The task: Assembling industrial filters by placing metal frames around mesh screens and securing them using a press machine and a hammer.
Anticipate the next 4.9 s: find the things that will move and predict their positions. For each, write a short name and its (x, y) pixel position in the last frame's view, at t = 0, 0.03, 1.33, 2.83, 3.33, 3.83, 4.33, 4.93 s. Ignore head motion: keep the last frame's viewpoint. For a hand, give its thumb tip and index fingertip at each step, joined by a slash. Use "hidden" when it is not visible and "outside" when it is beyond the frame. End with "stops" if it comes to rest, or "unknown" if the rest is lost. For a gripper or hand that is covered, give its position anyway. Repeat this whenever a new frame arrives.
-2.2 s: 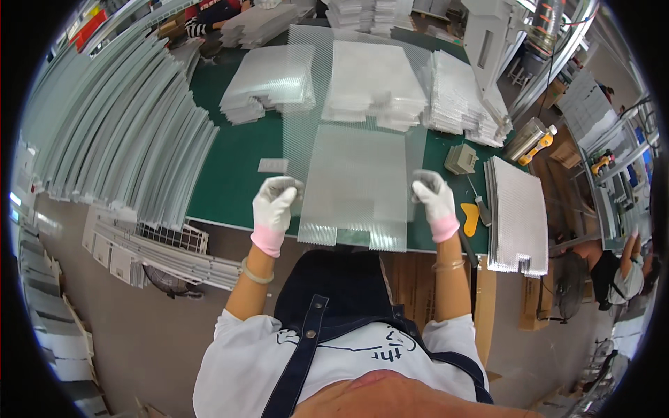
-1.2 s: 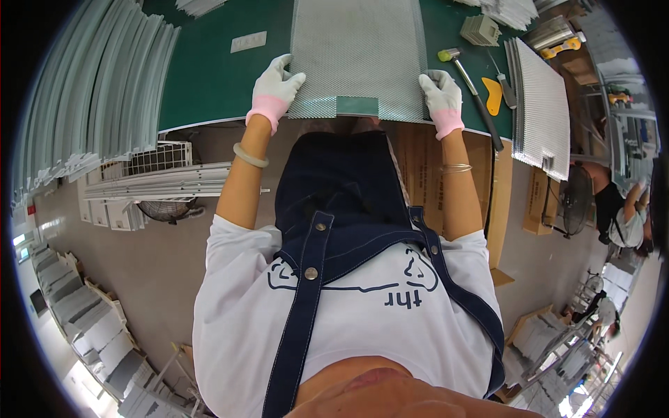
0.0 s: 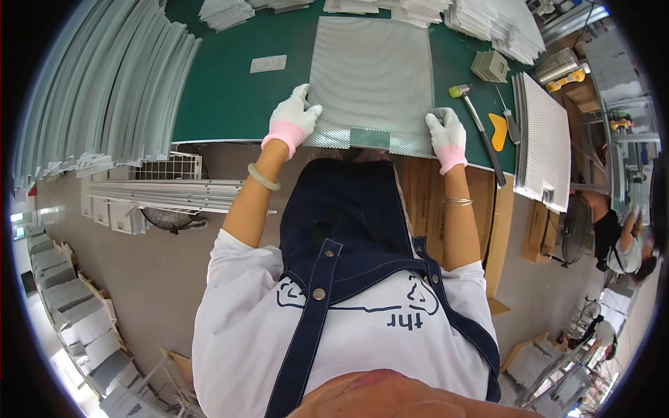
notched metal mesh sheet: hidden hidden hidden outside outside outside (388, 74) (372, 88)
left hand: (317, 108)/(305, 87) (317, 108)/(305, 87) (315, 108)/(309, 81) (315, 114)/(305, 100) (317, 111)/(307, 95) (324, 109)/(326, 89) (307, 73)/(304, 55) (316, 100)/(300, 82)
right hand: (428, 116)/(432, 113) (429, 116)/(432, 114) (425, 118)/(435, 118) (516, 25)/(530, 29) (548, 1)/outside (495, 41)/(493, 21) (456, 111)/(457, 87) (427, 120)/(434, 109)

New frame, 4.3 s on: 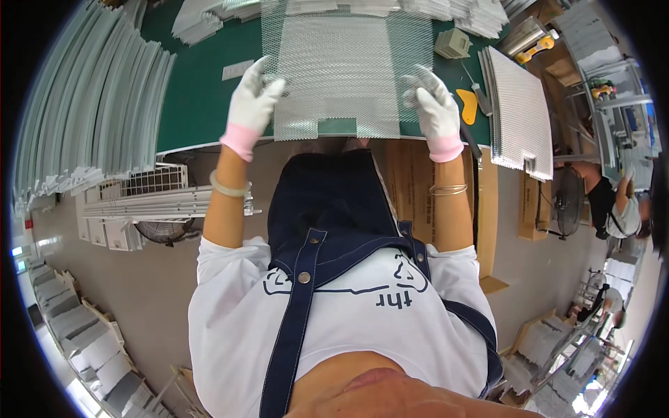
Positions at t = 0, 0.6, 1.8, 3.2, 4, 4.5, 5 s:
notched metal mesh sheet: (345, 65) (338, 80) (336, 85) (336, 77) stops
left hand: (272, 74)/(270, 58) (286, 99)/(270, 84) (286, 105)/(271, 92) (287, 107)/(273, 90) (287, 106)/(272, 89) (287, 104)/(288, 95) (290, 86)/(283, 61)
right hand: (419, 91)/(418, 69) (394, 106)/(402, 94) (394, 105)/(401, 96) (393, 108)/(401, 98) (387, 108)/(400, 98) (406, 104)/(404, 97) (424, 18)/(422, 11)

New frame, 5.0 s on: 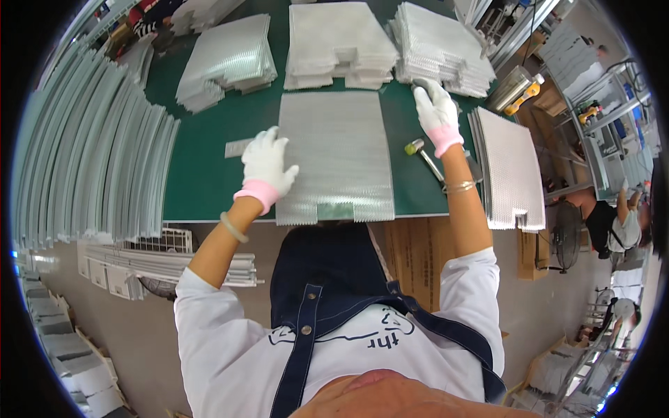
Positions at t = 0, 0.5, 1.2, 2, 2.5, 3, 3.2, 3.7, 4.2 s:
notched metal mesh sheet: (337, 37) (337, 37) (333, 31) (345, 24) (344, 8) (347, 7) (347, 4) outside (334, 87)
left hand: (289, 165)/(281, 140) (296, 52)/(285, 40) (306, 57)/(297, 49) (330, 54)/(315, 43) (307, 31)/(290, 30) (296, 25)/(287, 24) (296, 23)/(291, 22) (267, 18)/(274, 21) (273, 125)/(273, 112)
right hand: (414, 90)/(411, 82) (362, 52)/(380, 49) (367, 40)/(379, 43) (398, 25)/(402, 23) (395, 22)/(397, 9) (402, 15)/(405, 1) (402, 11)/outside (410, 8)/outside (403, 108)/(403, 103)

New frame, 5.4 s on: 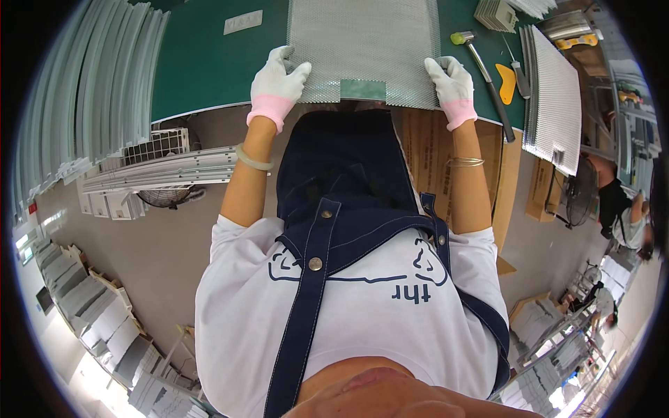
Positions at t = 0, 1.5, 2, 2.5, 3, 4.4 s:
notched metal mesh sheet: (363, 40) (360, 43) (362, 33) (359, 32) (366, 26) (366, 26)
left hand: (307, 65)/(286, 51) (304, 67)/(283, 52) (306, 66)/(284, 50) (305, 72)/(282, 52) (293, 69)/(292, 47) (285, 64)/(283, 44)
right hand: (425, 61)/(433, 66) (422, 63)/(429, 65) (419, 61)/(431, 67) (418, 66)/(438, 65) (501, 93)/(507, 87) (572, 151)/(578, 152)

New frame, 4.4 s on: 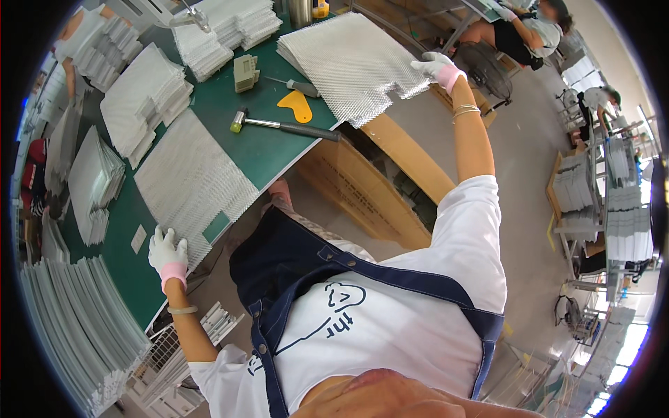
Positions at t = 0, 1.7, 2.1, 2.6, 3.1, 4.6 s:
shiny notched metal mesh sheet: (353, 65) (359, 50) (370, 51) (221, 161) (189, 188) (197, 192)
left hand: (181, 244)/(170, 233) (331, 74)/(319, 66) (312, 83)/(292, 51) (204, 238)/(190, 221) (180, 238)/(166, 237) (190, 239)/(173, 238)
right hand: (409, 66)/(419, 58) (420, 63)/(421, 50) (433, 66)/(426, 59) (293, 149)/(295, 149) (234, 169)/(234, 140) (241, 175)/(243, 147)

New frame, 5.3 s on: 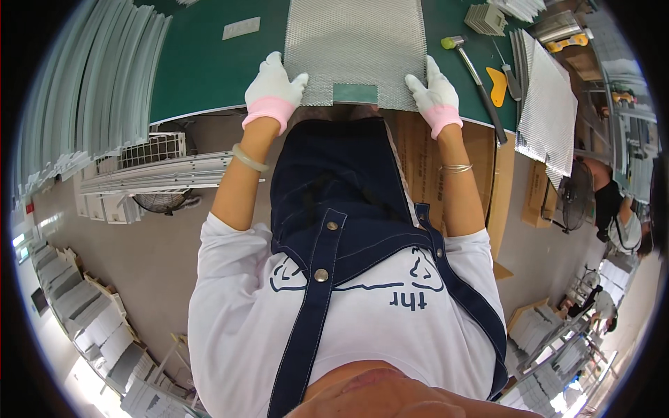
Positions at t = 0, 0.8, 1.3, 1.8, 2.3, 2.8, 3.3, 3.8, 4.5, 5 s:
gray-green plastic handle insert: (486, 18) (486, 18) (486, 18) (485, 22) (376, 151) (360, 124) (358, 115) (360, 116) (359, 124) (355, 121)
left hand: (302, 74)/(279, 56) (319, 106)/(326, 113) (310, 92)/(322, 106) (313, 94)/(325, 107) (324, 98)/(334, 108) (331, 105)/(335, 111) (329, 106)/(334, 109) (338, 115)/(335, 124) (340, 120)/(336, 131) (337, 119)/(332, 131)
right hand: (408, 77)/(429, 59) (389, 87)/(403, 61) (383, 89)/(397, 66) (492, 38)/(495, 33) (392, 136)/(383, 134) (374, 118)/(362, 117) (371, 114)/(364, 111) (371, 113)/(365, 112) (389, 109)/(391, 119) (384, 116)/(382, 122)

